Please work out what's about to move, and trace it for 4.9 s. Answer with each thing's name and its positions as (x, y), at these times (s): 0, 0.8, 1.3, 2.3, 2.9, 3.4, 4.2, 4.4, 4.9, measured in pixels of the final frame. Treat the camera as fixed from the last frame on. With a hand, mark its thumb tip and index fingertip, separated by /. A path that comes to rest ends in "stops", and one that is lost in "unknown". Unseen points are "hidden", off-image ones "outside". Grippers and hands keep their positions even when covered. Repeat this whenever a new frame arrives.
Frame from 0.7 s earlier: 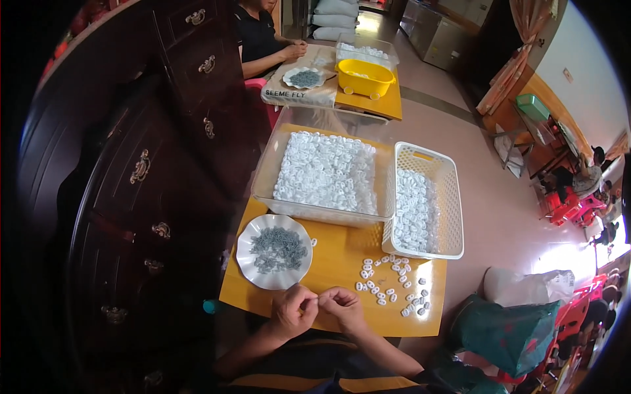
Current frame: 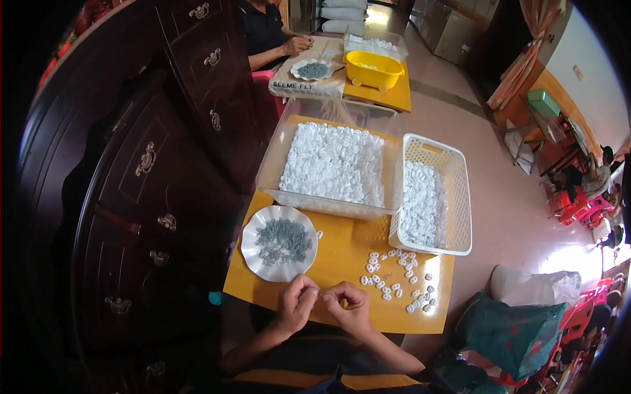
white oval two-hole plastic piece: (370, 282) (370, 282) (370, 282) (377, 277) (365, 290) (355, 301) (349, 300) (348, 299) (374, 300)
small grey metal clip: hidden hidden hidden hidden (353, 296) (352, 298) (347, 299) (347, 298) (371, 298)
left hand: (313, 289)/(313, 292) (290, 271)/(289, 265) (334, 304)/(337, 299) (331, 305)/(332, 305) (349, 296)/(349, 294) (350, 297)/(349, 296) (345, 298)/(344, 297) (342, 297)/(341, 297) (348, 286)/(355, 278)
right hand: (325, 297)/(326, 296) (351, 297)/(347, 304) (343, 304)/(339, 309) (370, 285)/(374, 283) (368, 296)/(367, 292) (358, 300)/(353, 298) (352, 300)/(347, 302) (351, 297)/(346, 301) (378, 298)/(372, 301)

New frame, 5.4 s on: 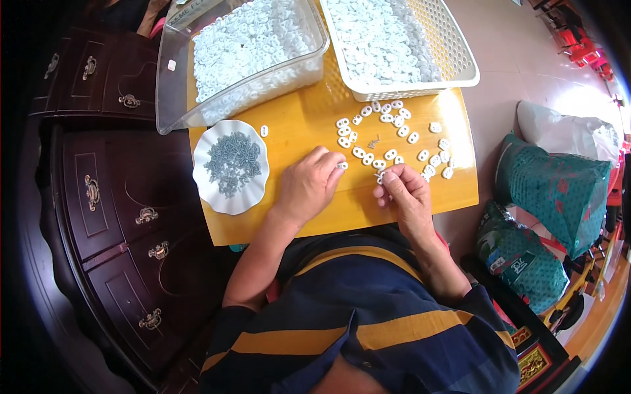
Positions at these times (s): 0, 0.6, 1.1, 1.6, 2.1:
white oval two-hole plastic piece: (342, 165) (337, 183) (336, 189) (339, 191) (340, 199)
white oval two-hole plastic piece: (381, 177) (365, 180) (351, 191) (351, 193) (345, 200)
small grey metal clip: (378, 175) (362, 178) (348, 190) (349, 190) hidden
left hand: (341, 168)/(341, 163) (339, 188)/(342, 174) (342, 199)/(341, 178) (345, 201)/(345, 181) (346, 212)/(350, 190)
right hand: (388, 175)/(383, 179) (373, 175)/(368, 180) (359, 186)/(354, 192) (358, 187)/(353, 193) (349, 198)/(345, 201)

